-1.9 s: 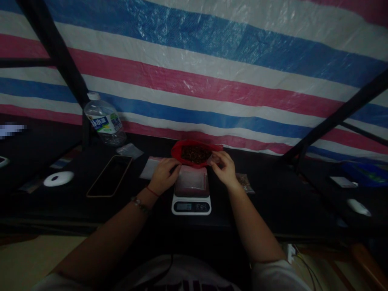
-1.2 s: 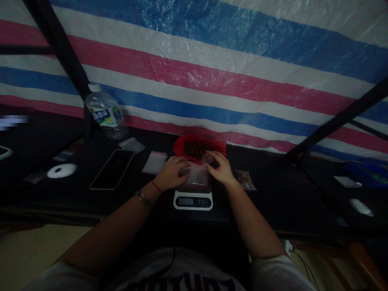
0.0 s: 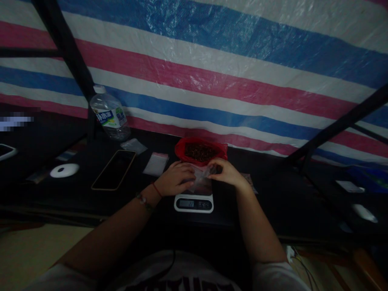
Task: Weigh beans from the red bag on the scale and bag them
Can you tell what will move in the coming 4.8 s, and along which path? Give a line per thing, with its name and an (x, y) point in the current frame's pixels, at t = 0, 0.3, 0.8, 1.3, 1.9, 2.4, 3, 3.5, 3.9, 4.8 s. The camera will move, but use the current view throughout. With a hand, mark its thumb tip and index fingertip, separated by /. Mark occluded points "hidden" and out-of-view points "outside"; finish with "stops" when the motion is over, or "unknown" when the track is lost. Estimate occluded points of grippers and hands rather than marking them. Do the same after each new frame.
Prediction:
small clear zip bag: (196, 178) (196, 178) (192, 179) (192, 179) (192, 179) (192, 179) (192, 179) (186, 173) (153, 158) (153, 158)
small clear zip bag: (156, 164) (156, 164) (156, 164) (160, 162) (160, 156) (198, 152) (196, 138) (200, 134) (194, 138) (192, 148)
left hand: (193, 184)/(197, 180) (193, 183)/(196, 175) (183, 170)/(189, 168) (165, 163)/(155, 158) (155, 153)/(158, 144) (193, 148)/(197, 143) (188, 157)/(179, 158) (182, 165)/(182, 162) (166, 136)/(167, 132) (190, 158)/(189, 161)
right hand: (209, 177)/(208, 166) (207, 180)/(206, 168) (220, 159)/(218, 158) (224, 157)/(221, 158) (223, 157)/(219, 157) (203, 155)/(200, 153) (205, 138)/(204, 142) (208, 140)/(207, 142) (200, 147)/(202, 149) (189, 158)/(192, 160)

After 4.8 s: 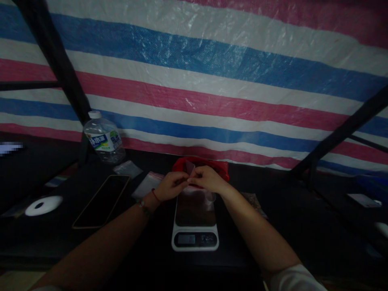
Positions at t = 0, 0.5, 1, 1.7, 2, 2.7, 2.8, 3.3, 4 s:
small clear plastic cup: (210, 200) (210, 200) (210, 200) (210, 200) (210, 200) (210, 200) (210, 200) (210, 200) (197, 193)
small clear zip bag: (190, 171) (189, 172) (184, 174) (184, 172) (185, 173) (181, 169) (183, 168) (184, 176) (178, 170)
left hand: (189, 181)/(188, 185) (189, 182)/(183, 189) (185, 179)/(183, 186) (188, 179)/(187, 184) (188, 177)/(186, 184) (189, 178)/(188, 184) (192, 183)/(191, 181) (189, 184)/(188, 167) (183, 174)/(181, 167)
right hand: (188, 181)/(191, 183) (188, 186)/(192, 189) (189, 184)/(188, 189) (189, 179)/(187, 184) (190, 179)/(191, 183) (190, 179)/(183, 171) (190, 179)/(183, 170) (196, 181)/(194, 179) (196, 198)/(192, 193)

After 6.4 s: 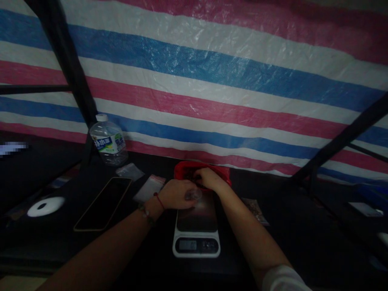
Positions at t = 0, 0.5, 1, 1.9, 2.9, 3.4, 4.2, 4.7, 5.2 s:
small clear plastic cup: (195, 196) (188, 179) (186, 178) stops
left hand: (196, 200)/(196, 194) (191, 181)/(189, 176) (189, 179)/(186, 175) (190, 180)/(187, 175) (190, 180)/(188, 174) (190, 180)/(189, 176) (189, 180)/(188, 175) (190, 179)/(188, 175) (189, 179)/(187, 168)
right hand: (198, 182)/(194, 179) (197, 182)/(194, 178) (200, 180)/(194, 179) (191, 173)/(183, 173) (197, 171)/(192, 171) (192, 172)/(186, 171) (197, 171)/(192, 170) (190, 174)/(184, 172) (195, 180)/(191, 176)

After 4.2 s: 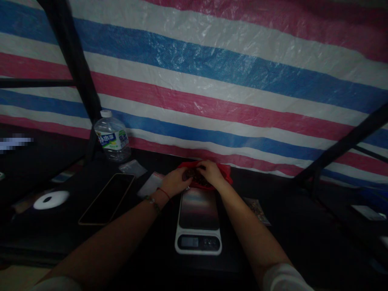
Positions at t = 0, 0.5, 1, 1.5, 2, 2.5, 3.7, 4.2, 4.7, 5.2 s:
left hand: (191, 178)/(190, 173) (192, 177)/(190, 173) (191, 177)/(190, 166) (193, 179)/(192, 168) (192, 178)/(191, 167) (193, 178)/(191, 167) (193, 177)/(192, 167) (192, 177)/(190, 165) (192, 176)/(189, 163) (190, 177)/(188, 162)
right hand: (199, 169)/(194, 168) (192, 171)/(186, 170) (197, 178)/(193, 174) (199, 170)/(195, 167) (192, 173)/(188, 172) (194, 172)/(189, 171) (196, 168)/(190, 166) (196, 168)/(190, 165) (196, 168)/(190, 166) (191, 173)/(189, 159)

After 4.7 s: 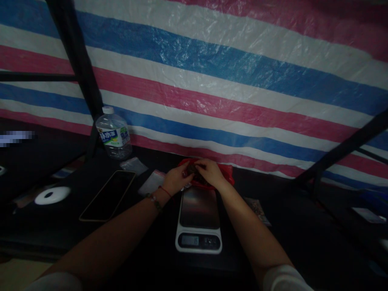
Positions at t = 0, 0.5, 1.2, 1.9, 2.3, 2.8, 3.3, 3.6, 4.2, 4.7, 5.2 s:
small clear plastic cup: (190, 170) (191, 169) (200, 193) (199, 198) (199, 198) (199, 198) (199, 198) (199, 198) (199, 194) (203, 174) (204, 167)
small clear zip bag: hidden hidden (183, 178) (185, 176) (186, 178) (190, 168) (194, 172) (190, 174) (187, 175) (188, 174) (190, 173)
left hand: (193, 175)/(190, 162) (191, 175)/(190, 161) (178, 165)/(182, 157) (183, 168)/(187, 159) (186, 171)/(188, 159) (181, 164)/(180, 156) (195, 185)/(195, 161) (195, 182)/(194, 164) (193, 184)/(190, 162) (194, 183)/(192, 166) (196, 182)/(194, 167)
right hand: (198, 166)/(192, 164) (193, 172)/(191, 157) (201, 199)/(191, 190) (189, 175)/(187, 178) (189, 181)/(188, 188) (196, 173)/(192, 166) (190, 177)/(188, 171) (195, 171)/(191, 173) (203, 210)/(191, 194) (202, 183)/(195, 173) (201, 175)/(199, 162)

